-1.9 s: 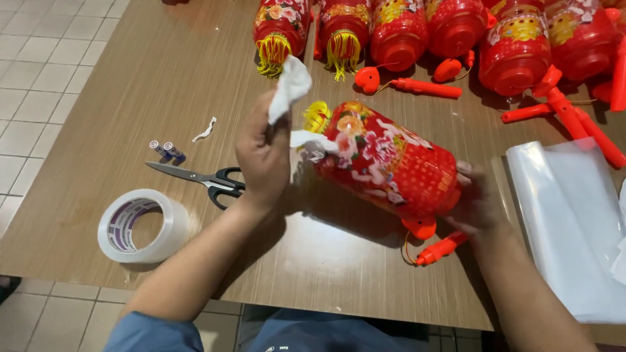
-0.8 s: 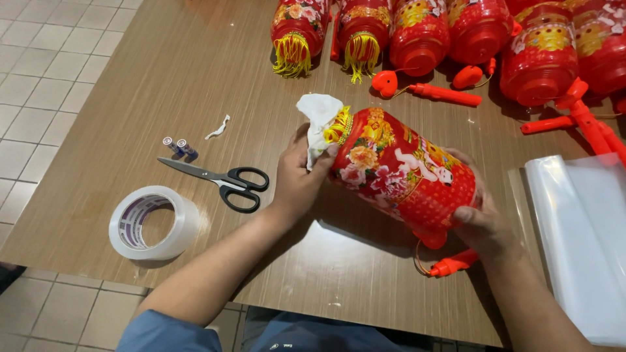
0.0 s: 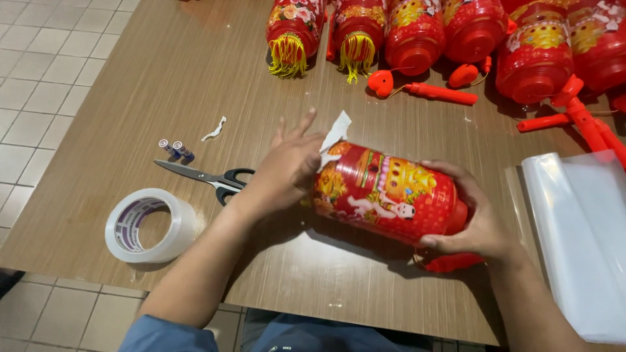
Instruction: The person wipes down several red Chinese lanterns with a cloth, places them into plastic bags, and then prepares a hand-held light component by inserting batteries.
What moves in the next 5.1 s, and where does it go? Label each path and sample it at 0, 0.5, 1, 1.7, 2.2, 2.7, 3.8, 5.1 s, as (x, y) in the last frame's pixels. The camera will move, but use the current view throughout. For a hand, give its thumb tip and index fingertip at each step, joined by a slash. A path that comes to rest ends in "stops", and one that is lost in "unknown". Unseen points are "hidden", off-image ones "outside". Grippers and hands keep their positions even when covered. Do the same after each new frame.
red Chinese lantern with yellow tassel and handle: (386, 194) (395, 167) (421, 142) (377, 206) (364, 196) (400, 137) (358, 107) (366, 117)
white wiping cloth: (334, 139) (304, 136) (324, 143) (385, 185) (308, 167) (337, 142) (261, 105) (252, 121)
left hand: (322, 156)/(343, 143) (268, 117)/(344, 130) (320, 131)/(336, 140) (382, 206)/(388, 178) (316, 141)/(320, 147) (324, 129)/(330, 127) (260, 119)/(264, 106) (329, 193)/(329, 155)
right hand: (415, 255)/(429, 164) (441, 223)/(450, 145) (418, 207)/(480, 142) (386, 260)/(409, 179) (385, 253)/(405, 182) (391, 192)/(448, 140) (350, 165)/(392, 100) (588, 214)/(602, 197)

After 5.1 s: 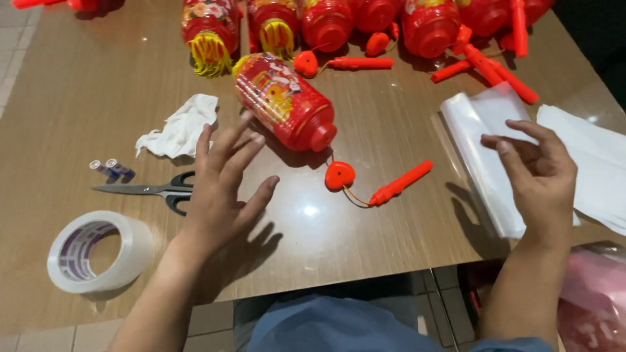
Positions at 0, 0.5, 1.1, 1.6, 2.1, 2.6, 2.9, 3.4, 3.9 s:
clear plastic bag: (491, 152) (505, 142) (550, 104) (319, 153) (291, 150) (187, 193) (242, 183) (270, 179) (273, 182)
left hand: (276, 179)/(263, 141) (294, 186)/(296, 170) (293, 180)/(298, 167) (273, 155)/(284, 146) (269, 150)/(277, 150) (104, 175)/(132, 200) (171, 142)/(179, 192) (219, 125)/(234, 161) (240, 131)/(248, 161)
right hand: (500, 143)/(507, 126) (473, 158)/(481, 145) (616, 92)/(581, 58) (404, 126)/(380, 116) (317, 204)/(316, 177) (421, 159)/(436, 176) (401, 162)/(421, 162) (355, 89)/(358, 75) (356, 79)/(355, 77)

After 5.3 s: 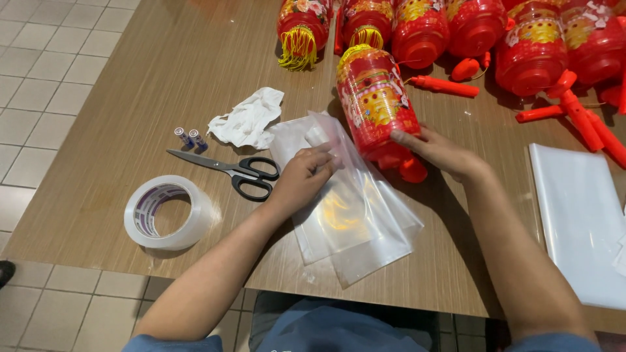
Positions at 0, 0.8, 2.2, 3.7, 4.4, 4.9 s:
red Chinese lantern with yellow tassel and handle: (378, 106) (362, 113) (397, 93) (510, 204) (476, 212) (447, 218)
clear plastic bag: (347, 200) (344, 203) (344, 200) (379, 182) (372, 181) (357, 179)
left hand: (339, 162)/(342, 162) (340, 163)/(339, 160) (336, 169)/(333, 161) (434, 150)/(443, 141) (412, 145)/(424, 146) (446, 167)/(447, 165)
right hand: (368, 134)/(382, 130) (371, 170)/(387, 140) (424, 133)/(411, 108) (558, 257)/(528, 200) (525, 272)/(493, 197) (456, 269)/(478, 188)

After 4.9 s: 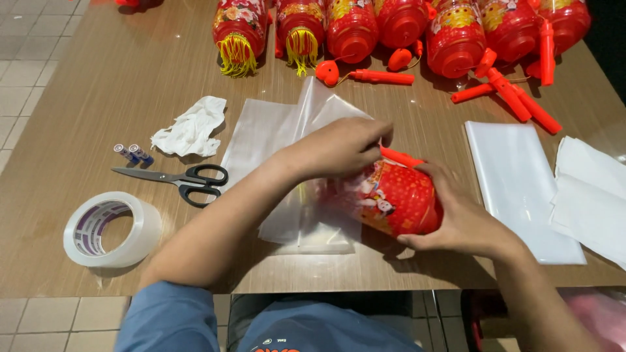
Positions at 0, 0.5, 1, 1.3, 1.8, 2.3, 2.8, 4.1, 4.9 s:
red Chinese lantern with yellow tassel and handle: (381, 196) (359, 201) (352, 203) (352, 203) (342, 210) (327, 189) (333, 180) (348, 94) (343, 74)
clear plastic bag: (298, 171) (291, 162) (287, 166) (287, 158) (287, 154) (303, 146) (306, 132) (336, 84) (355, 93)
left hand: (376, 150)/(379, 148) (379, 158)/(381, 157) (354, 149)/(364, 146) (368, 156)/(376, 150) (375, 163)/(381, 160) (404, 197)/(413, 191) (411, 184)/(409, 157) (396, 164)/(412, 149) (431, 197)/(438, 195)
right hand: (401, 243)/(413, 166) (384, 257)/(396, 172) (432, 194)/(433, 179) (398, 174)/(406, 161) (381, 273)/(358, 172) (363, 259)/(356, 202) (347, 249)/(350, 182) (378, 214)/(377, 177) (376, 222)/(375, 188)

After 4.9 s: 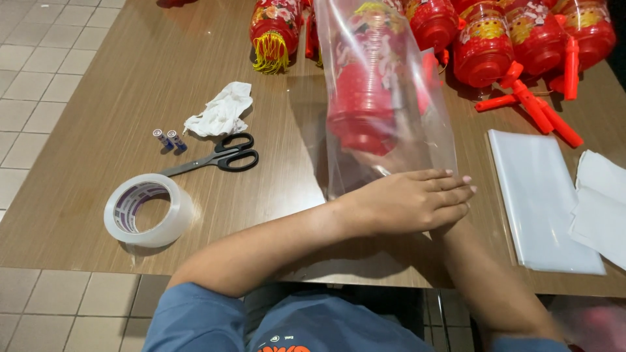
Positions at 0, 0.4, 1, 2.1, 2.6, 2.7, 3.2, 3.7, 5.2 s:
red Chinese lantern with yellow tassel and handle: (367, 83) (337, 116) (327, 157) (314, 127) (322, 132) (324, 144) (326, 128) stops
clear plastic bag: (381, 103) (364, 123) (344, 151) (346, 150) (361, 176) (365, 184) (365, 186) (354, 186) (352, 151)
left hand: (457, 209)/(465, 207) (446, 237)/(459, 230) (427, 242)/(445, 226) (436, 241)/(455, 230) (403, 123)/(403, 100) (379, 87)/(378, 71) (354, 75)/(350, 74) (325, 74)/(326, 75) (362, 236)/(369, 238)
right hand: (391, 231)/(391, 197) (385, 227)/(384, 194) (377, 220)/(375, 189) (352, 172)/(349, 136) (356, 166)/(353, 130) (357, 161)/(353, 130) (506, 273)/(475, 269) (421, 196)/(434, 214) outside/(338, 310)

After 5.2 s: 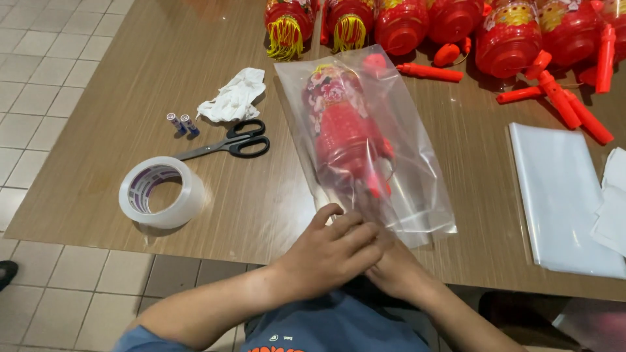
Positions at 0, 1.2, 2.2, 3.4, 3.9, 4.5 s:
red Chinese lantern with yellow tassel and handle: (342, 122) (329, 106) (327, 106) (325, 99) (356, 120) (361, 116)
clear plastic bag: (364, 152) (356, 142) (354, 144) (354, 139) (365, 170) (365, 169)
left hand: (370, 244)/(378, 246) (344, 229)/(343, 226) (346, 233)/(343, 231) (296, 175)/(314, 166) (282, 187)/(318, 176) (294, 188)/(315, 182)
right hand: outside/(343, 316) (348, 157)/(348, 150) (350, 179)/(358, 137) (406, 134)/(408, 143) (435, 191)/(433, 195) (417, 217)/(397, 205)

